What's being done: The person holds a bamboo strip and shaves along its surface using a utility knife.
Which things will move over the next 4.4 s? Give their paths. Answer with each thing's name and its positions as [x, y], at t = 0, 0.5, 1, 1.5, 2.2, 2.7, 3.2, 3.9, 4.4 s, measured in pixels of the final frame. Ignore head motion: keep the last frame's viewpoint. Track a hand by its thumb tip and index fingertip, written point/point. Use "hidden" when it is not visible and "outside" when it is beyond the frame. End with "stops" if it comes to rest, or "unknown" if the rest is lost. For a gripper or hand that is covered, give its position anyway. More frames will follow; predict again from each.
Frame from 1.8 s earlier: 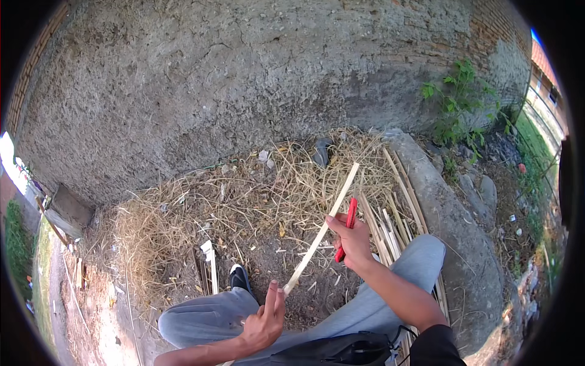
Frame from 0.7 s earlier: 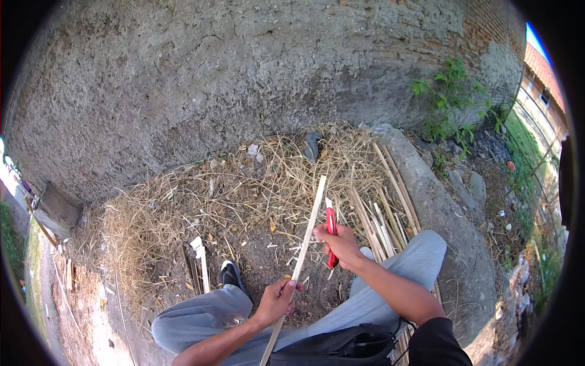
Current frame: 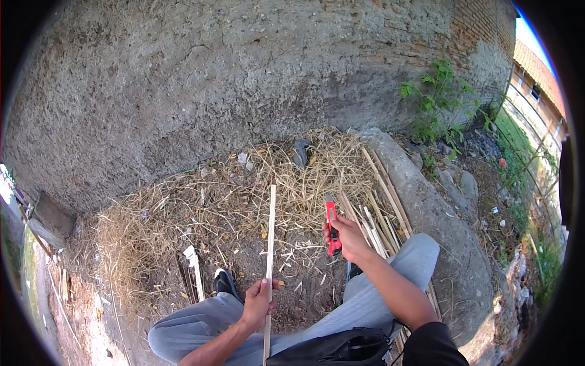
long pale bamboo strip: [270, 270] [283, 279] [290, 278] [295, 282] [295, 297] stops
red utility knife: [333, 226] [311, 238] [316, 239] [321, 242] stops
left hand: [265, 281]/[276, 284] [279, 289]/[290, 292] [288, 305]/[280, 275] [300, 309]/[290, 282] [251, 264]/[260, 270] [230, 257]/[256, 265] [231, 257]/[257, 264] [266, 283]/[264, 262] [266, 283]/[264, 261]
right hand: [331, 218]/[324, 218] [307, 238]/[307, 232] [301, 244]/[303, 243] [304, 244]/[308, 246] [310, 244]/[313, 247] stops

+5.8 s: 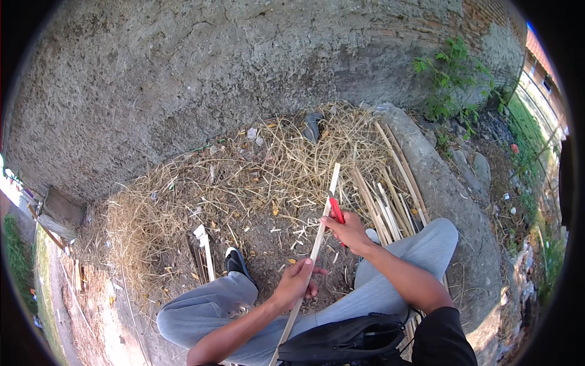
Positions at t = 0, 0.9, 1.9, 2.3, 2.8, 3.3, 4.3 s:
long pale bamboo strip: [313, 259] [300, 259] [292, 262] [295, 259] [296, 264] [292, 263] [287, 258]
red utility knife: [339, 217] [336, 217] [352, 208] [338, 217] [336, 215] [374, 188] [361, 191]
left hand: [311, 262]/[318, 261] [297, 266]/[306, 269] [286, 269]/[294, 277] [290, 271]/[292, 272] [291, 275]/[296, 275] [285, 278]/[289, 280] [279, 272]/[281, 279]
right hand: [322, 218]/[325, 223] [330, 219]/[330, 209] [347, 205]/[350, 198] [333, 218]/[335, 209] [332, 216]/[335, 209] [370, 185]/[370, 183] [357, 190]/[358, 188]

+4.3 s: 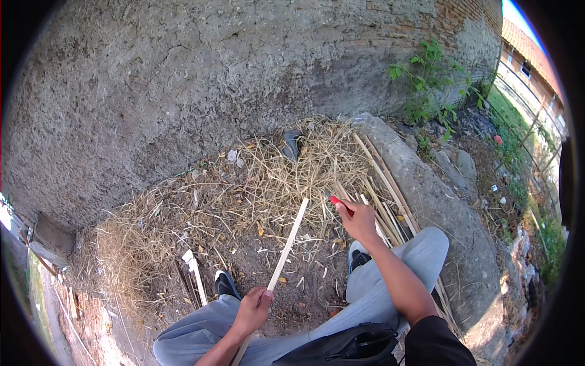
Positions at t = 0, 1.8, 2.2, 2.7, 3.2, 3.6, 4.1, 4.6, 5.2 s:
long pale bamboo strip: [275, 278] [285, 288] [284, 290] [291, 291] [296, 285] [296, 289] [293, 289] [283, 279] [281, 280]
red utility knife: [344, 207] [328, 238] [323, 244] [325, 237] [333, 236] [334, 234] [334, 231] [310, 256] [303, 268]
left hand: [268, 292]/[272, 299] [283, 300]/[284, 294] [284, 301]/[281, 293] [293, 305]/[287, 294] [301, 313]/[287, 286] [295, 309]/[289, 283] [291, 308]/[284, 296] [279, 291]/[283, 295] [277, 288]/[280, 293]
right hand: [339, 206]/[340, 204] [321, 238]/[320, 231] [311, 248]/[314, 243] [312, 241]/[314, 249] [320, 233]/[320, 240] [321, 234]/[321, 239] [319, 230]/[323, 237] [305, 259]/[305, 247] [299, 273]/[302, 262]

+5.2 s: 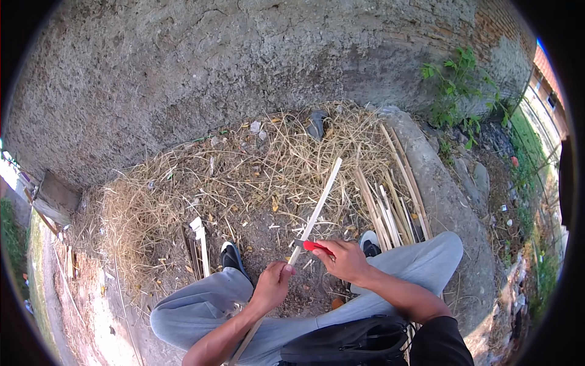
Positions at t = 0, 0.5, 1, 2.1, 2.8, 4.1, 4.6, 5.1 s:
long pale bamboo strip: [293, 259] [295, 260] [293, 260] [304, 265] [292, 261] [294, 260] [304, 265] [298, 267]
red utility knife: [319, 249] [318, 250] [316, 255] [358, 203] [340, 219] [328, 229] [362, 201] [380, 191]
left hand: [289, 267]/[291, 272] [290, 269]/[299, 276] [289, 269]/[292, 273] [292, 287]/[292, 293] [286, 269]/[292, 281] [289, 270]/[293, 279] [289, 287]/[289, 300] [288, 277]/[290, 291]
right hand: [315, 254]/[319, 243] [315, 255]/[317, 244] [311, 260]/[314, 248] [354, 202]/[356, 201] [336, 220]/[336, 216] [324, 232]/[327, 223] [359, 199]/[361, 198] [377, 188]/[376, 191]

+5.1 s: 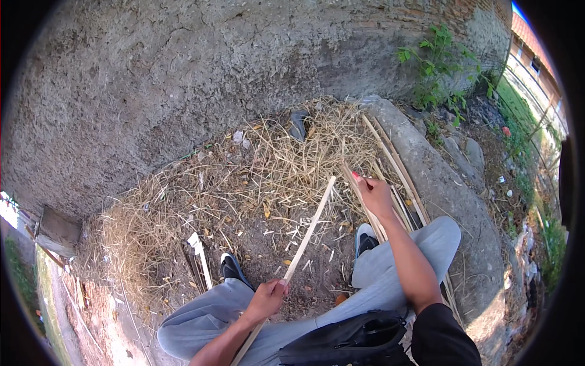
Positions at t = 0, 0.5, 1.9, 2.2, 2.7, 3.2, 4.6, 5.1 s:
long pale bamboo strip: [291, 271] [284, 263] [285, 260] [286, 259] [286, 261] [304, 267] [289, 258] [286, 263]
red utility knife: [364, 183] [307, 247] [313, 234] [313, 231] [314, 227] [356, 186] [320, 227] [309, 255]
left hand: [282, 281]/[286, 295] [279, 272]/[282, 281] [281, 276]/[285, 284] [281, 277]/[285, 283] [281, 279]/[283, 287] [287, 298]/[288, 305] [282, 286]/[277, 286] [281, 284]/[277, 284]
right hand: [360, 181]/[360, 184] [302, 251]/[304, 241] [308, 238]/[310, 226] [308, 235]/[311, 224] [310, 229]/[312, 221] [354, 187]/[358, 186] [317, 231]/[319, 220] [304, 258]/[307, 249]

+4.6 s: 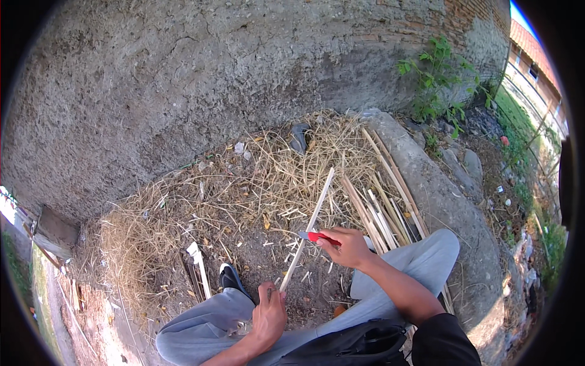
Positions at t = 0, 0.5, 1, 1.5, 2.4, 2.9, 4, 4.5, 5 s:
long pale bamboo strip: [292, 268] [288, 273] [287, 271] [289, 263] [305, 268] [290, 273] [286, 273] [296, 279] [298, 281]
red utility knife: [323, 239] [311, 265] [305, 269] [308, 258] [345, 208] [358, 194] [308, 261] [336, 224] [352, 205]
left hand: [284, 295]/[279, 296] [283, 294]/[278, 293] [281, 292]/[278, 291] [283, 290]/[282, 293] [288, 309]/[284, 308] [280, 294]/[282, 305] [279, 286]/[282, 295] [284, 299]/[285, 307] [285, 306]/[285, 313]
right hand: [319, 242]/[322, 231] [306, 269]/[309, 260] [302, 274]/[305, 262] [305, 263]/[308, 252] [342, 208]/[345, 204] [355, 194]/[356, 203] [303, 266]/[307, 254] [331, 226]/[336, 219] [349, 205]/[352, 205]

